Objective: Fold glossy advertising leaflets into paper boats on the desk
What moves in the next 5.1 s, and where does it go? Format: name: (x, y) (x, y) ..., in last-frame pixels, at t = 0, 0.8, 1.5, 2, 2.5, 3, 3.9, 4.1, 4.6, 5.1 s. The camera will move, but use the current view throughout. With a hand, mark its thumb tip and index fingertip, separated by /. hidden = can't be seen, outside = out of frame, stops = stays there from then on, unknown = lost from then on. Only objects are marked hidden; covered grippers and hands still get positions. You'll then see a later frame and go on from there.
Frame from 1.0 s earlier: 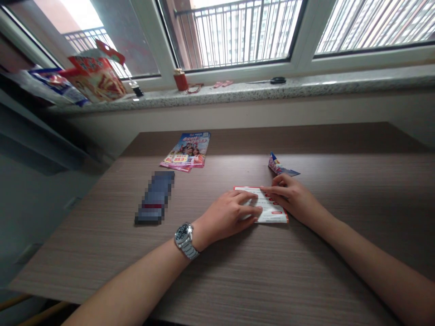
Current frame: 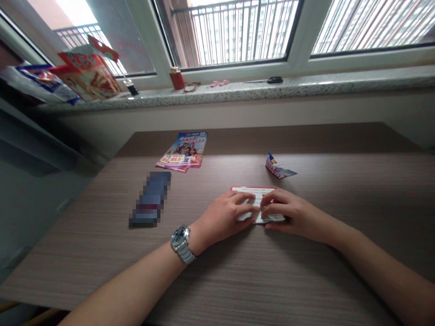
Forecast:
orange and white advertising leaflet: (258, 205) (257, 204) (260, 200) (258, 212) (259, 212) (258, 210) (258, 211) (258, 211) (260, 219) (262, 224)
left hand: (255, 218)/(261, 212) (254, 217)/(256, 213) (247, 203)/(249, 201) (249, 194)/(248, 192) (249, 195)/(247, 191) (249, 194)/(247, 192) (248, 195)/(246, 195) (249, 195)/(246, 197) (253, 201)/(253, 203) (255, 205)/(254, 207)
right hand: (268, 225)/(262, 220) (264, 221)/(262, 224) (269, 205)/(265, 201) (264, 199)/(263, 194) (265, 197)/(264, 195) (265, 197)/(265, 196) (264, 197)/(264, 197) (264, 197)/(265, 197) (262, 202)/(260, 198) (260, 203)/(259, 206)

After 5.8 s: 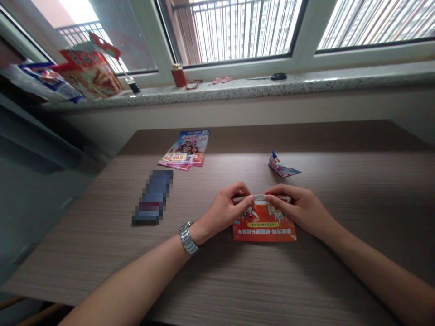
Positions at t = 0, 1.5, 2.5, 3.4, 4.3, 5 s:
orange and white advertising leaflet: (264, 217) (259, 207) (260, 213) (262, 215) (261, 215) (256, 218)
left hand: (256, 198)/(250, 203) (247, 189)/(244, 194) (246, 191)/(247, 182) (246, 187)/(243, 192) (246, 187)/(243, 193) (244, 185)/(243, 188)
right hand: (266, 200)/(263, 200) (274, 188)/(274, 194) (270, 193)/(271, 197) (272, 193)/(272, 198) (271, 194)/(272, 202) (268, 196)/(270, 203)

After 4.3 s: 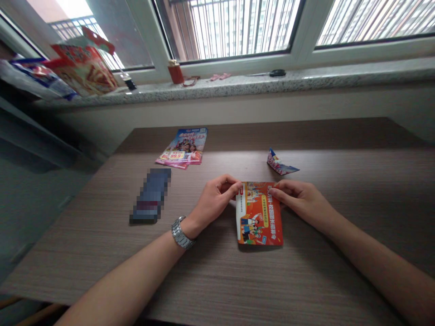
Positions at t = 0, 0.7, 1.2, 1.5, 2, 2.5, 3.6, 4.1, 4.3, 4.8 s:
orange and white advertising leaflet: (259, 213) (254, 215) (254, 218) (255, 214) (254, 225) (257, 228) (261, 230) (260, 230) (262, 226) (263, 218)
left hand: (244, 185)/(241, 190) (242, 183)/(241, 186) (244, 184)/(244, 190) (245, 186)/(246, 189) (249, 192)/(249, 198) (254, 197)/(255, 202) (256, 205)/(255, 209) (256, 204)/(255, 209) (254, 202)/(254, 205) (250, 198)/(249, 203)
right hand: (269, 191)/(271, 200) (267, 194)/(268, 200) (267, 193)/(267, 198) (269, 190)/(269, 195) (265, 196)/(263, 197) (265, 197)/(262, 200) (266, 196)/(264, 201) (262, 200)/(261, 206) (264, 196)/(262, 201) (268, 190)/(267, 196)

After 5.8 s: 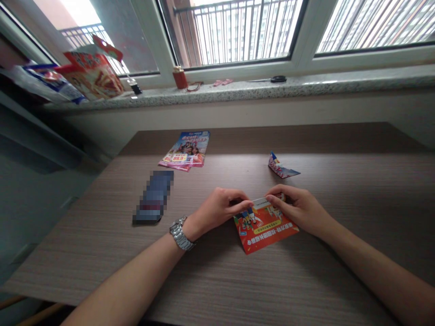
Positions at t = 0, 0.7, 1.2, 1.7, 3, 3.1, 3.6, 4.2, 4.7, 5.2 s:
orange and white advertising leaflet: (265, 223) (267, 213) (267, 213) (266, 222) (265, 226) (265, 225) (262, 218) (256, 207) (252, 202) (251, 202)
left hand: (253, 206)/(251, 209) (248, 199)/(248, 202) (245, 195)/(247, 198) (246, 201)/(246, 204) (253, 202)/(253, 205) (253, 202)/(252, 206) (253, 207)/(260, 196) (246, 208)/(260, 200) (258, 222)/(264, 206) (256, 241)/(256, 210)
right hand: (268, 198)/(268, 202) (272, 191)/(271, 195) (272, 189)/(273, 194) (266, 201)/(265, 203) (264, 204)/(263, 208) (264, 204)/(263, 208) (267, 198)/(262, 197) (275, 204)/(259, 203) (272, 206)/(258, 203) (274, 208)/(268, 210)

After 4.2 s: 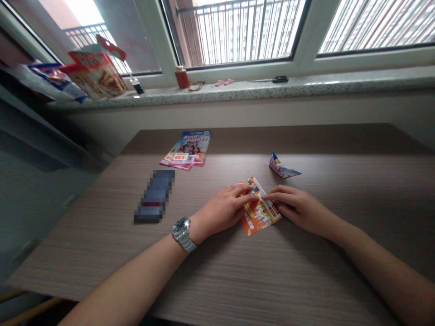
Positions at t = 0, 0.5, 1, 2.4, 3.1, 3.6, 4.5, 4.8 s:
orange and white advertising leaflet: (257, 206) (253, 201) (252, 201) (254, 193) (254, 194) (255, 197) (255, 201) (255, 201)
left hand: (247, 207)/(261, 199) (259, 221)/(265, 205) (257, 240)/(257, 209) (246, 202)/(252, 196) (250, 198)/(253, 190) (249, 200)/(253, 193) (250, 203)/(254, 191) (252, 198)/(257, 191)
right hand: (276, 203)/(260, 202) (273, 205)/(259, 203) (275, 208)/(269, 210) (270, 198)/(268, 201) (266, 194)/(267, 202) (266, 195)/(261, 185) (266, 198)/(264, 192) (267, 197)/(266, 189)

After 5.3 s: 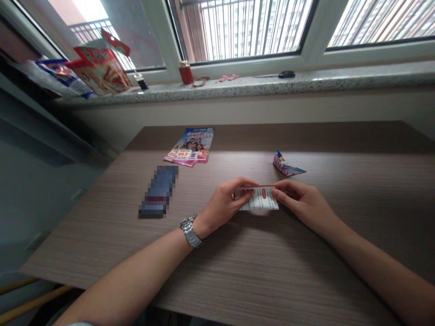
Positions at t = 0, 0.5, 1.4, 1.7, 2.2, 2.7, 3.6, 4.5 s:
orange and white advertising leaflet: (258, 199) (258, 202) (264, 212) (264, 218) (257, 214) (258, 212) (260, 209) (262, 211)
left hand: (254, 193)/(258, 188) (256, 198)/(258, 193) (262, 201)/(258, 206) (263, 200)/(265, 192) (256, 193)/(257, 191) (255, 192)/(255, 189) stops
right hand: (271, 192)/(270, 192) (272, 192)/(269, 194) (272, 192)/(270, 196) (270, 196)/(267, 200) (271, 197)/(272, 196) (270, 196)/(274, 198) (273, 190)/(272, 195) (269, 194)/(268, 198)

